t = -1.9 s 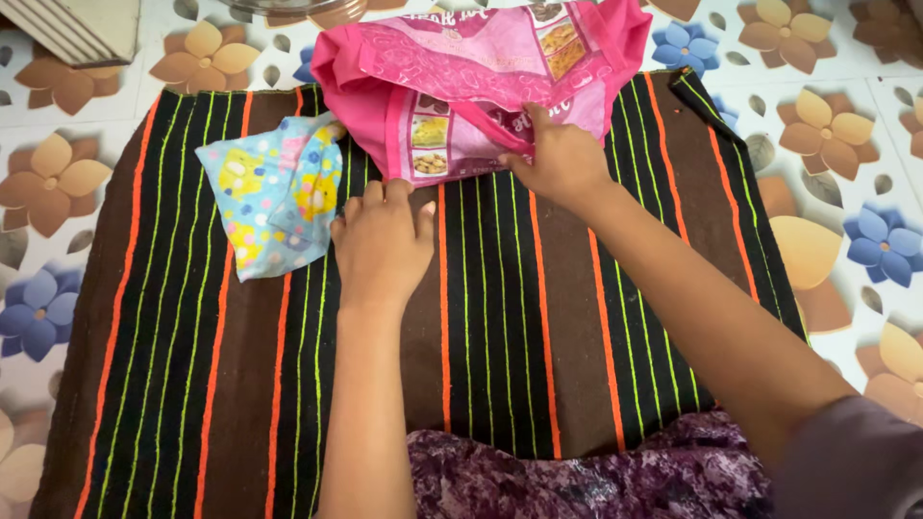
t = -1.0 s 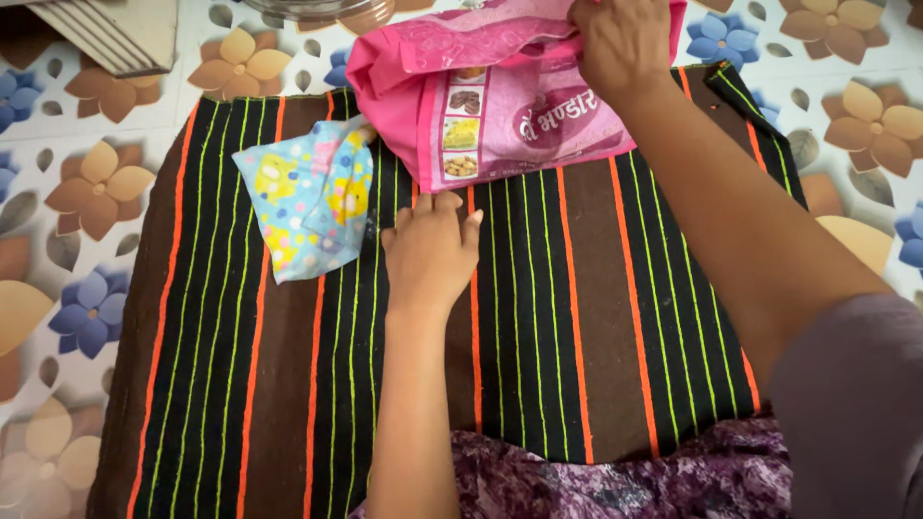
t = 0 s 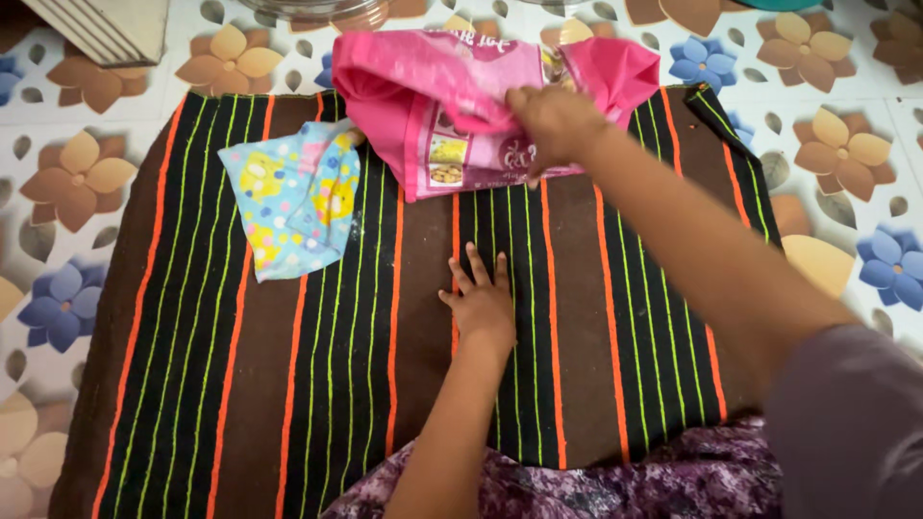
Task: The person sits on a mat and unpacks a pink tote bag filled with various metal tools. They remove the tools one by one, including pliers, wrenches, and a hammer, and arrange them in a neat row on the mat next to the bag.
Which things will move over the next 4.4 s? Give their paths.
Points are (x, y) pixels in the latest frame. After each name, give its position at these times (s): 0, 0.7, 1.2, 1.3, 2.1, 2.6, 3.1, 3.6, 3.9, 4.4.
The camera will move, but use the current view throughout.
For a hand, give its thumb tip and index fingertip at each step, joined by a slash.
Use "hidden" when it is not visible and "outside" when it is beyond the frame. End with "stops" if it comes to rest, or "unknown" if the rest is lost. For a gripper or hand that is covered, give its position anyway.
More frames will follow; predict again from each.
pink tote bag: (487, 110) (492, 122) (494, 124) (494, 125) (484, 103) (479, 89) (477, 86) (461, 94) (461, 96) (454, 200)
left hand: (503, 339)/(497, 253) (517, 343)/(503, 251) (517, 345)/(504, 252) (514, 345)/(505, 253) (375, 130)/(369, 160) (395, 100)/(381, 117) (383, 123)/(374, 121) (373, 144)/(363, 131) (385, 142)/(368, 129) (447, 286)/(426, 267)
right hand: (535, 182)/(518, 108) (528, 155)/(522, 143) (535, 165)/(524, 139) (535, 213)/(531, 158) (585, 105)/(628, 96) (597, 94)/(627, 113) (617, 97)/(619, 99) (624, 103)/(633, 87) (633, 95)/(638, 84) (619, 105)/(612, 105)

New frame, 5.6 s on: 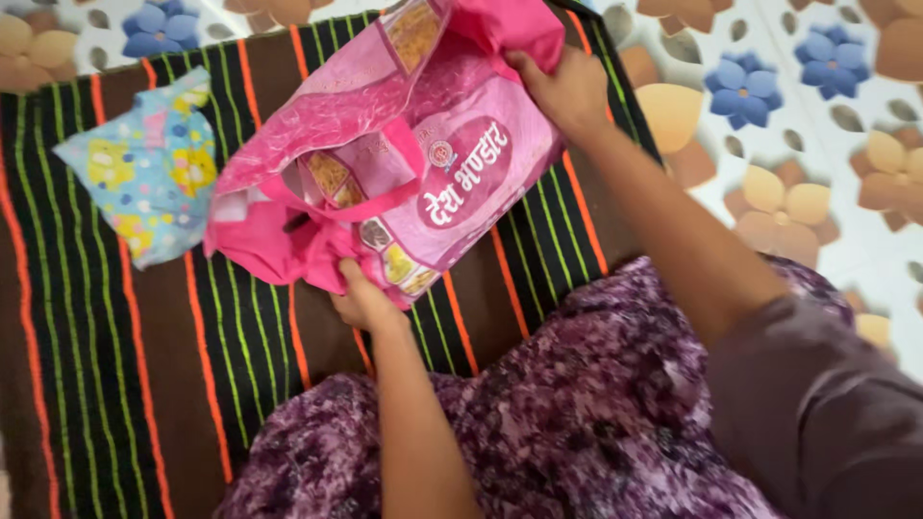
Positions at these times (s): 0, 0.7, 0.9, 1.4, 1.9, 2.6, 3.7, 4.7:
pink tote bag: (397, 151) (445, 207) (448, 215) (440, 194) stops
left hand: (346, 259)/(343, 259) (344, 273)/(343, 267) (265, 319)/(285, 298) (347, 69)/(351, 52) (393, 95)/(339, 53) (386, 91)/(334, 19) (328, 41)/(319, 60) (283, 202)/(261, 209)
right hand: (509, 56)/(546, 74) (580, 180)/(597, 200) (598, 194)/(602, 195) (460, 50)/(465, 23) (446, 62)/outside (441, 9)/outside outside (607, 93)/(607, 84)

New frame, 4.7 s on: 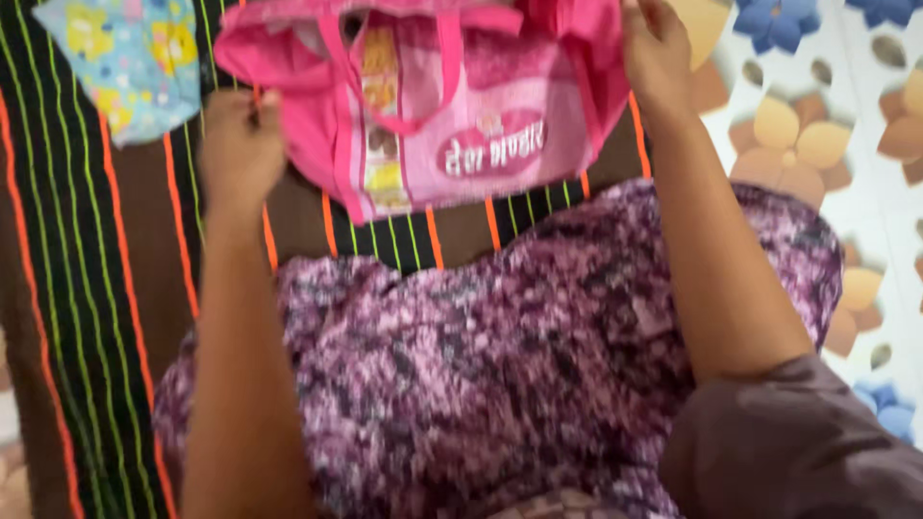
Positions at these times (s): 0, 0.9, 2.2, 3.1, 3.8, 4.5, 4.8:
pink tote bag: (433, 101) (409, 106) (439, 120) (434, 104) (424, 103) (439, 98) (430, 102)
left hand: (271, 101)/(249, 108) (381, 161)/(355, 139) (258, 162)/(258, 165) (418, 124)/(412, 92) (301, 60)/(303, 38) (436, 152)/(430, 130) (412, 195)/(427, 118)
right hand: (626, 8)/(628, 1) (494, 87)/(541, 19) (494, 140)/(512, 78) (464, 119)/(476, 31) (518, 119)/(527, 96) (501, 116)/(513, 123) (492, 170)/(500, 52)

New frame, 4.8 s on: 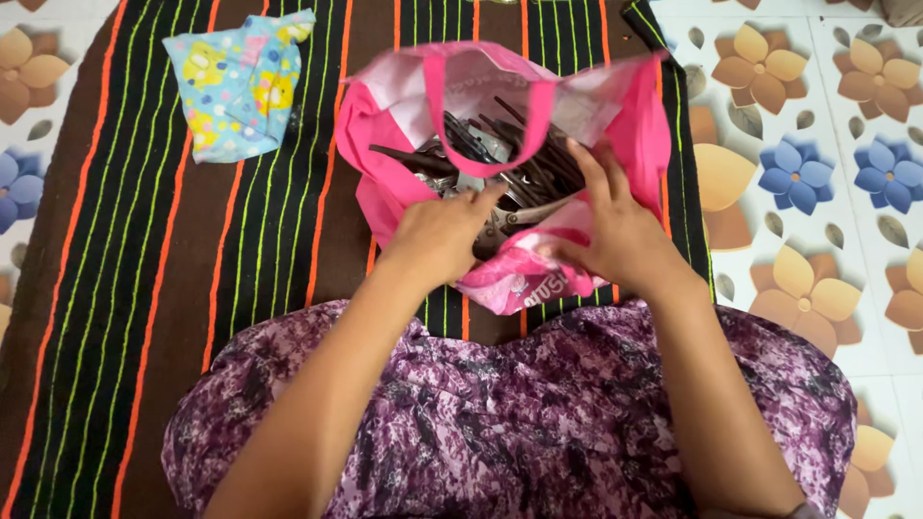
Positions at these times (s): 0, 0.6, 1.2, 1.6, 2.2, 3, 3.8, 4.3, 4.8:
pink tote bag: (502, 173) (524, 201) (512, 198) (523, 185) (522, 196) (512, 168) (518, 164) (528, 191) (541, 187)
left hand: (461, 251)/(494, 185) (469, 244)/(431, 120) (398, 143)/(397, 134) (366, 135)/(354, 157) (358, 138)/(370, 140) (363, 104)/(384, 117) (366, 106)/(347, 60) (355, 113)/(370, 138) (365, 122)/(379, 149)
right hand: (547, 247)/(582, 147) (590, 221)/(678, 139) (636, 188)/(634, 164) (636, 152)/(648, 129) (654, 199)/(698, 178) (661, 146)/(674, 101) (679, 136)/(694, 99) (692, 144)/(679, 154) (740, 88)/(716, 106)

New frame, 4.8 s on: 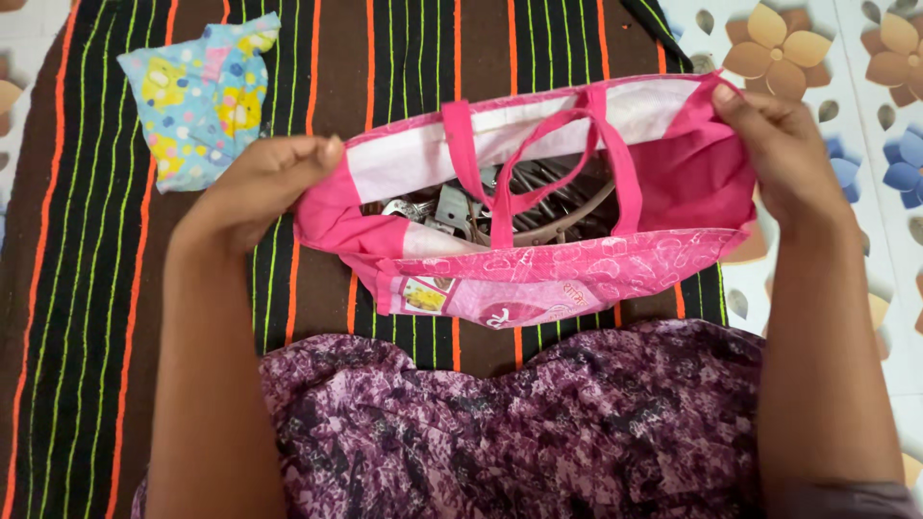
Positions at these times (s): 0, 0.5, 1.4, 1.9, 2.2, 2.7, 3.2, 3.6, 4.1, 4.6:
pink tote bag: (522, 202) (519, 193) (509, 230) (510, 232) (508, 207) (519, 203) (502, 181) (497, 188) (499, 194) (509, 200)
left hand: (331, 144)/(350, 169) (301, 102)/(334, 106) (378, 269)/(367, 247) (335, 231)/(335, 225) (339, 316)/(335, 302) (397, 156)/(370, 126) (354, 101)/(359, 136) (336, 88)/(364, 111) (355, 116)/(356, 152) (343, 199)/(325, 214)
right hand: (730, 89)/(705, 107) (724, 104)/(701, 97) (661, 290)/(669, 243) (685, 263)/(703, 247) (682, 285)/(687, 272) (641, 156)/(672, 114) (641, 109)/(637, 123) (655, 106)/(633, 129) (642, 110)/(641, 122) (640, 172)/(664, 166)

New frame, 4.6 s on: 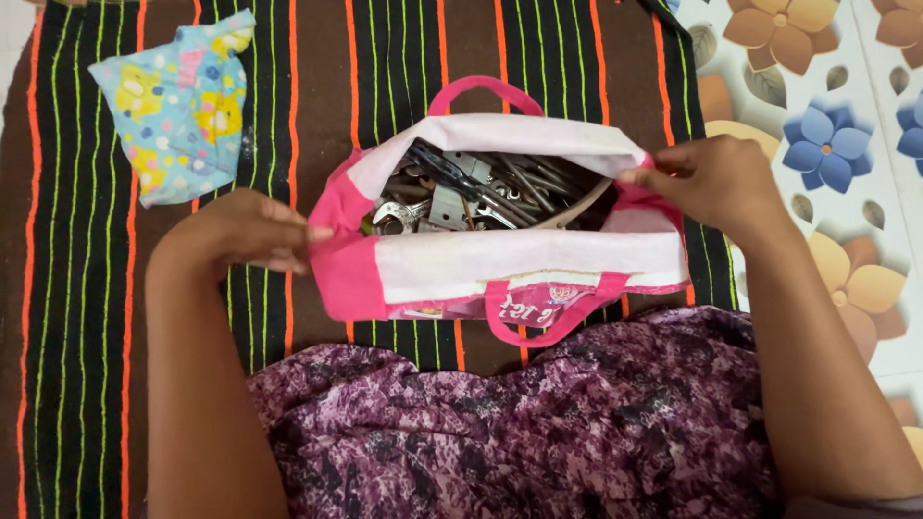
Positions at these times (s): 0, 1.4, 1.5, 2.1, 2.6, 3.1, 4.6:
pink tote bag: (498, 216) (500, 232) (497, 239) (506, 239) (490, 233) (488, 217) (501, 238)
left hand: (325, 226)/(308, 240) (386, 278)/(400, 238) (380, 297)/(400, 268) (405, 310)/(395, 287) (387, 283)/(383, 284) (349, 269)/(351, 270) (358, 246)/(327, 236)
right hand: (632, 181)/(657, 171) (630, 260)/(611, 225) (650, 290)/(619, 248) (638, 275)/(642, 269) (612, 284)/(638, 236) (650, 246)/(663, 264) (656, 227)/(678, 197)

